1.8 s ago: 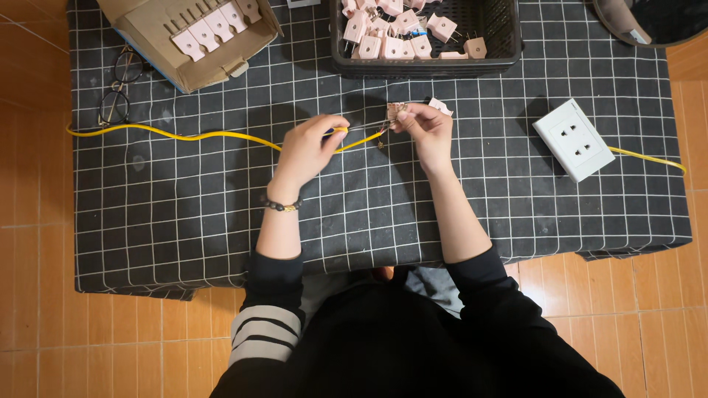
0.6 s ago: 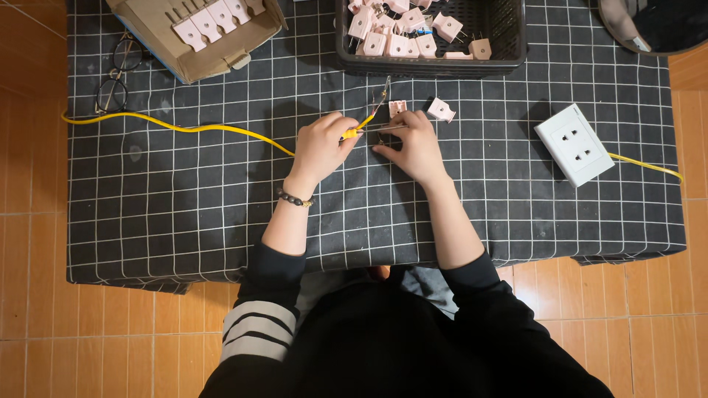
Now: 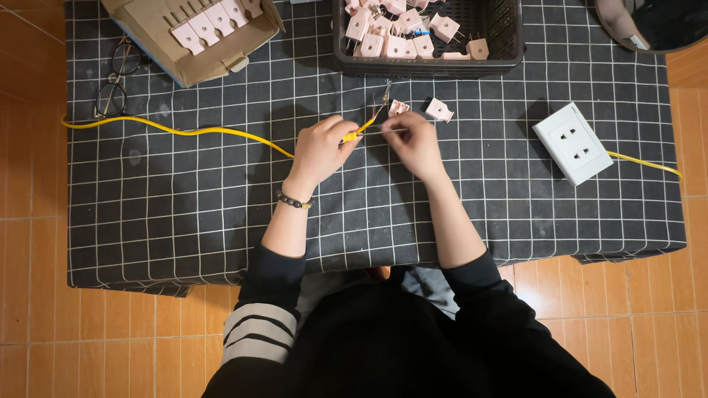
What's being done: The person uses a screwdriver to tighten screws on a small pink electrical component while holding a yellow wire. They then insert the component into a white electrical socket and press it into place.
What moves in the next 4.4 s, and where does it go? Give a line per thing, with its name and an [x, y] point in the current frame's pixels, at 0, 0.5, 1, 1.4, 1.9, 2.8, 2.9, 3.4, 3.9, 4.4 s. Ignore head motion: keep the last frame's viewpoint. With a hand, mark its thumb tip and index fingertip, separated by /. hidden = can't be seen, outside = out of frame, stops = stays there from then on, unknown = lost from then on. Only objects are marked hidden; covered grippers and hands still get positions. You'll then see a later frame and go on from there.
yellow-handled screwdriver: [354, 136] [356, 143] [358, 149] [359, 149] [360, 151] [359, 153] [359, 153] [359, 153] [360, 149] [367, 142]
small metal plug pin: [387, 129] [404, 112] [403, 116] [400, 120] [400, 124] [399, 128] [399, 128] [399, 129] [396, 129] [391, 134]
left hand: [356, 140]/[358, 131] [360, 145]/[363, 137] [365, 150]/[372, 143] [365, 151]/[376, 140] [365, 151]/[375, 143] [361, 153]/[374, 146] [361, 153]/[374, 146] [362, 154]/[374, 145] [370, 152]/[377, 141] [382, 142]/[381, 131]
right hand: [382, 129]/[380, 124] [409, 105]/[407, 95] [409, 104]/[405, 99] [404, 109]/[397, 106] [404, 111]/[398, 109] [398, 116]/[396, 116] [397, 116]/[395, 117] [399, 114]/[395, 111] [395, 114]/[389, 109] [388, 117]/[386, 110]

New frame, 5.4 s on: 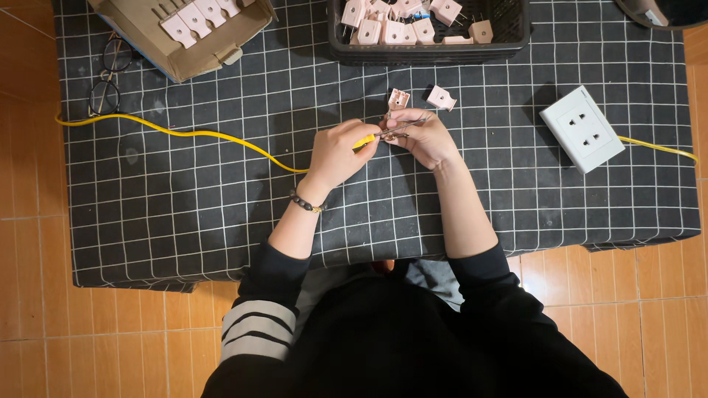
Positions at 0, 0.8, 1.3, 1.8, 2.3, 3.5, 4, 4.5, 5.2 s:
yellow-handled screwdriver: [367, 139] [365, 136] [364, 133] [365, 134] [364, 132] [321, 127] [321, 130] [330, 125] [335, 124]
small metal plug pin: [391, 135] [389, 133] [387, 127] [389, 128] [386, 128] [386, 123] [383, 126] [386, 125] [391, 120]
left hand: [375, 140]/[379, 133] [374, 138]/[376, 129] [375, 134]/[373, 126] [373, 136]/[374, 127] [375, 134]/[374, 125] [325, 126]/[328, 120] [323, 119]/[320, 133] [326, 122]/[331, 114] [336, 128]/[345, 114]

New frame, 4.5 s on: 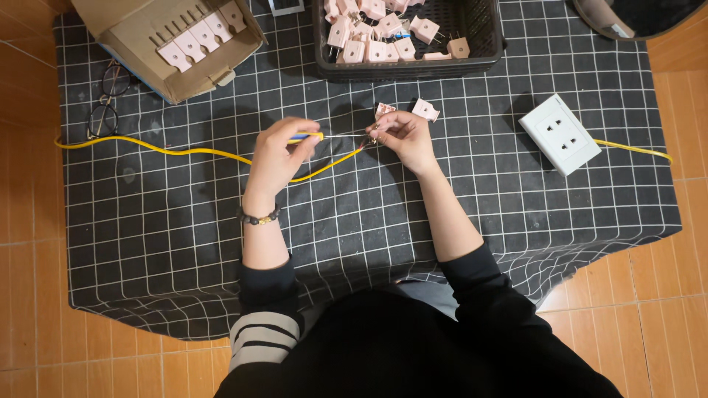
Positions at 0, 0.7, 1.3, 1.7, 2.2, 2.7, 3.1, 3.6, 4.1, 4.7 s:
yellow-handled screwdriver: [316, 136] [321, 135] [325, 134] [299, 124] stops
pink plug casing half: [425, 109] [425, 109] [425, 109] [425, 109] [425, 109] [408, 110] [410, 105] [398, 108] [378, 117] [371, 115]
left hand: [314, 134]/[318, 126] [323, 139]/[331, 126] [322, 139]/[334, 130] [304, 128]/[300, 116] [356, 143]/[354, 139] [351, 140]/[351, 109] [352, 141]/[355, 112] [354, 142]/[361, 113] [358, 145]/[372, 123] [362, 144]/[373, 127]
right hand: [363, 130]/[370, 118] [368, 126]/[376, 114] [370, 124]/[377, 113] [357, 133]/[362, 121] [403, 97]/[407, 90] [409, 106]/[416, 96] [405, 98]/[407, 93] [407, 106]/[395, 94] [369, 121]/[367, 102] [370, 114]/[361, 101]

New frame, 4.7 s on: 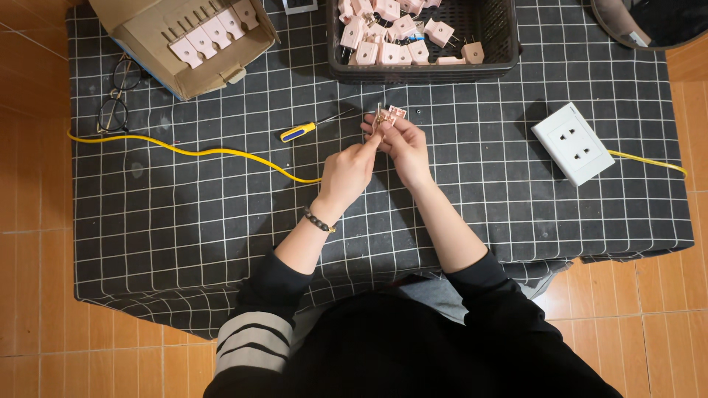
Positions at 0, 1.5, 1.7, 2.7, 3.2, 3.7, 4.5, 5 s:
yellow electrical cable: [230, 151] [233, 148] [231, 144] [220, 170] stops
pink plug casing half: [384, 121] [390, 125] [391, 124] [362, 166] stops
left hand: [373, 149]/[385, 132] [378, 147]/[385, 142] [377, 151]/[381, 147] [356, 145]/[360, 147] [356, 151]/[359, 157] [357, 148]/[360, 155] stops
right hand: [383, 120]/[374, 105] [397, 111]/[382, 107] [400, 109]/[382, 108] [362, 148]/[348, 160] [358, 163]/[347, 170] stops

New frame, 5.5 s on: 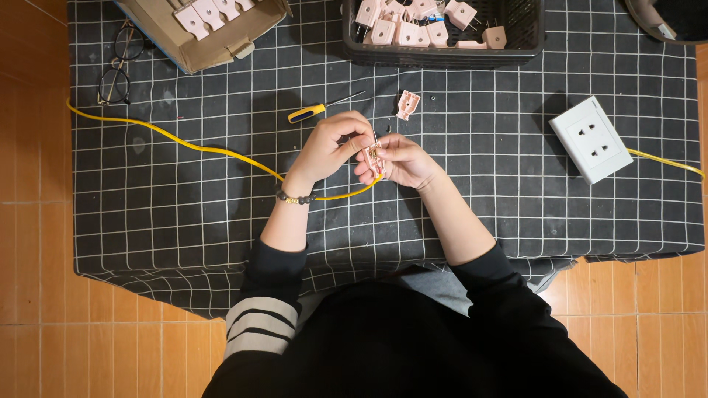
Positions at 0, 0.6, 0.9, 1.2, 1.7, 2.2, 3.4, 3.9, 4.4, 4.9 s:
yellow electrical cable: [226, 151] [225, 151] [226, 148] [227, 140] [227, 139] [229, 136] [236, 133] [230, 132] [231, 144] [229, 144]
pink plug casing half: [407, 104] [407, 104] [407, 104] [407, 104] [407, 104] [407, 104] [407, 104] [407, 104] [404, 108] [390, 122]
pink plug casing half: [374, 158] [373, 147] [376, 136] [384, 123] [385, 120] [390, 113] [398, 115] [396, 115] [366, 148] [366, 147]
left hand: [373, 136]/[373, 142] [367, 121]/[372, 122] [380, 130]/[379, 109] [386, 140]/[385, 105] [385, 141]/[384, 96] [380, 135]/[370, 101] [388, 136]/[382, 125] [368, 106]/[366, 115] [387, 135]/[401, 139] [392, 124]/[392, 112]
right hand: [373, 150]/[354, 156] [368, 141]/[357, 142] [370, 130]/[360, 126] [379, 116]/[370, 111] [381, 106]/[370, 98] [392, 102]/[382, 92] [398, 100]/[387, 92] [396, 105]/[385, 101] [359, 145]/[346, 141] [358, 141]/[347, 145]

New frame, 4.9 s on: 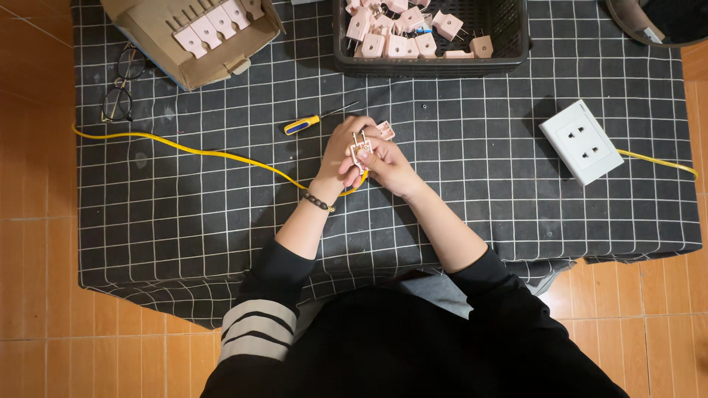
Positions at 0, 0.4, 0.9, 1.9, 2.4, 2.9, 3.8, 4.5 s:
yellow electrical cable: [228, 156] [225, 156] [226, 152] [228, 152] [228, 149] [223, 157] [211, 187] [212, 181]
pink plug casing half: [384, 130] [358, 119] [348, 105] [380, 127] [386, 128] [367, 138] [344, 175] [343, 186]
pink plug casing half: [361, 155] [365, 144] [376, 131] [385, 129] [387, 131] [367, 141] [344, 171] [341, 182]
left hand: [387, 132]/[387, 120] [357, 124]/[356, 118] [355, 124]/[351, 99] [376, 150]/[380, 133] [382, 144]/[386, 124] [365, 117]/[369, 113] [365, 131]/[356, 128] [368, 137]/[367, 127]
right hand: [353, 149]/[343, 153] [356, 134]/[346, 138] [371, 123]/[359, 123] [374, 133]/[361, 113] [369, 124]/[365, 113] [345, 145]/[346, 141] [329, 193]/[338, 177] [338, 203]/[329, 187]

